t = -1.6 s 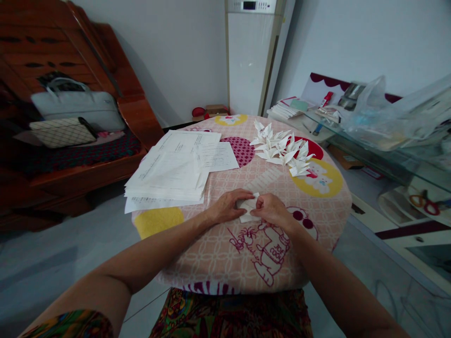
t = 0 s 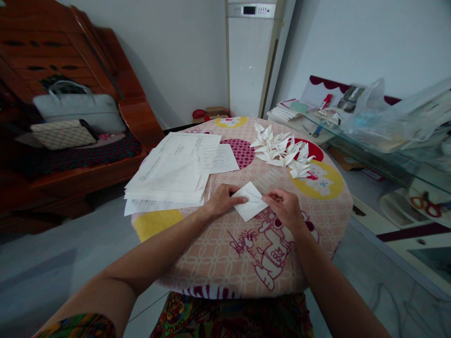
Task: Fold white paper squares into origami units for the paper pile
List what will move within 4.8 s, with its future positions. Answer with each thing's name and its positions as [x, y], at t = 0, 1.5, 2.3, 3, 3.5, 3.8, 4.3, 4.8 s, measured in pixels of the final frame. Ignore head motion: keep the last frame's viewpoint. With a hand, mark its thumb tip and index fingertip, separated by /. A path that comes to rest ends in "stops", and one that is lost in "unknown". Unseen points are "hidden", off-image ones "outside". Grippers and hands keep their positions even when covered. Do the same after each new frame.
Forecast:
white folded paper square: [249, 201] [245, 212] [247, 207] stops
left hand: [249, 200]/[244, 202] [246, 203]/[249, 187] [244, 229]/[242, 222] [239, 213]/[237, 218] [237, 214]/[235, 219] [237, 214]/[235, 219] [236, 214]/[236, 217] [238, 214]/[238, 212]
right hand: [262, 199]/[265, 199] [256, 228]/[248, 226] [254, 218]/[251, 224] [253, 214]/[250, 218] stops

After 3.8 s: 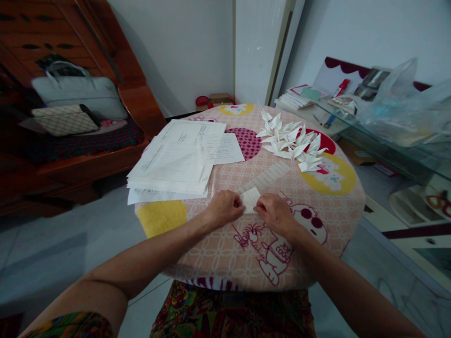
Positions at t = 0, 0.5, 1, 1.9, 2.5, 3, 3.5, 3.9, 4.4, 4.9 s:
white folded paper square: [250, 200] [250, 199] [250, 200] [251, 200] [253, 200] [253, 200] [254, 200] [254, 201] [254, 200] [260, 201]
left hand: [241, 207]/[239, 211] [241, 206]/[240, 210] [243, 207]/[242, 205] [237, 214]/[250, 217] [237, 214]/[252, 216] [238, 214]/[253, 215] [241, 215]/[253, 215] [233, 215]/[248, 218] [243, 216]/[251, 213] [247, 208]/[253, 206]
right hand: [257, 207]/[259, 212] [256, 206]/[258, 210] [256, 206]/[258, 209] [258, 205]/[259, 209] [267, 209]/[266, 213] [268, 209]/[266, 213] [267, 212]/[268, 213] [275, 211]/[272, 211] [261, 192]/[259, 189] [267, 192]/[268, 193]

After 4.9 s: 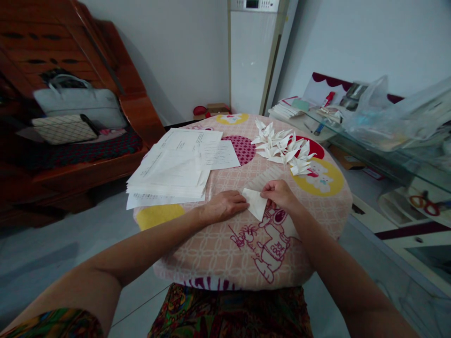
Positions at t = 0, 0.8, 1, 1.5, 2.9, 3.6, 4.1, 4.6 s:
white folded paper square: [255, 204] [263, 210] stops
left hand: [243, 210]/[248, 209] [253, 228]/[259, 213] [250, 219]/[258, 216] [250, 224]/[256, 222] [257, 213]/[254, 216] stops
right hand: [262, 195]/[262, 195] [273, 224]/[268, 217] [272, 218]/[268, 219] [272, 220]/[271, 226] [271, 219]/[275, 226] [271, 218]/[269, 209] [270, 217]/[264, 208] [270, 217]/[264, 209]

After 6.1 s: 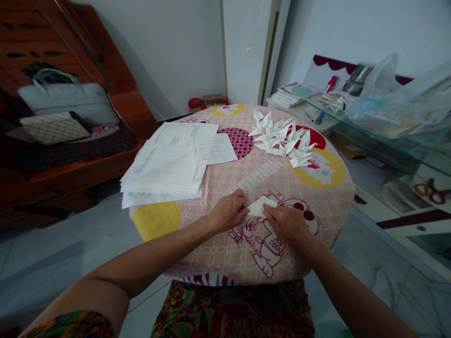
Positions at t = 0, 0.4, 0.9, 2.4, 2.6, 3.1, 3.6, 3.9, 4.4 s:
left hand: [247, 210]/[243, 213] [247, 209]/[242, 212] [242, 206]/[242, 211] [248, 212]/[258, 216] [248, 216]/[261, 217] [250, 216]/[265, 216] [248, 216]/[261, 217] [251, 219]/[260, 219] [227, 216]/[242, 218]
right hand: [266, 213]/[264, 205] [266, 213]/[263, 205] [258, 214]/[264, 206] [264, 211]/[264, 209] [271, 210]/[264, 205] [264, 213]/[261, 215] [284, 214]/[283, 217] [265, 210]/[258, 207] [267, 210]/[259, 206]

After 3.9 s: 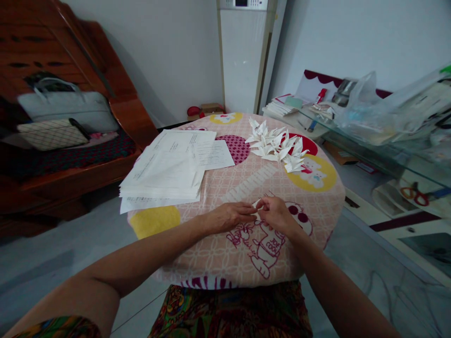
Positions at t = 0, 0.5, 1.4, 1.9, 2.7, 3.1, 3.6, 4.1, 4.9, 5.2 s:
white folded paper square: [257, 207] [251, 211] [252, 197] [242, 189] [238, 192] [236, 193] [238, 191] [238, 193] [237, 197] [239, 200]
left hand: [247, 222]/[257, 222] [224, 219]/[238, 221] [254, 197]/[247, 197] [246, 191]/[247, 189] [243, 188]/[242, 189] [240, 187]/[240, 189] [242, 182]/[237, 190] [243, 183]/[240, 191] [243, 181]/[238, 190] [247, 188]/[243, 192]
right hand: [261, 213]/[254, 210] [263, 213]/[255, 210] [257, 199]/[264, 201] [247, 186]/[248, 187] [248, 190]/[241, 190] [252, 194]/[239, 184] [252, 187]/[245, 184] [247, 188]/[250, 199] stops

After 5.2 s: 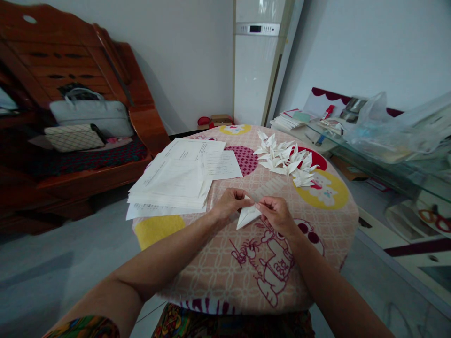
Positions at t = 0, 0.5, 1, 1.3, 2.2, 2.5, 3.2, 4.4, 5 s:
white folded paper square: [248, 214] [248, 216] [252, 219] [252, 218] [254, 204] [254, 205] [257, 201] [252, 208] [254, 213]
left hand: [257, 202]/[252, 205] [255, 201]/[248, 207] [258, 205]/[249, 210] [258, 204]/[248, 209] [251, 213]/[254, 197] [249, 210]/[250, 199] [246, 206]/[251, 195] unknown
right hand: [256, 204]/[261, 214] [255, 204]/[262, 213] [256, 203]/[262, 212] [255, 200]/[260, 210] [258, 209]/[250, 197] [259, 207]/[251, 197] [265, 196]/[261, 191] [259, 211]/[254, 193] [268, 214]/[255, 198]

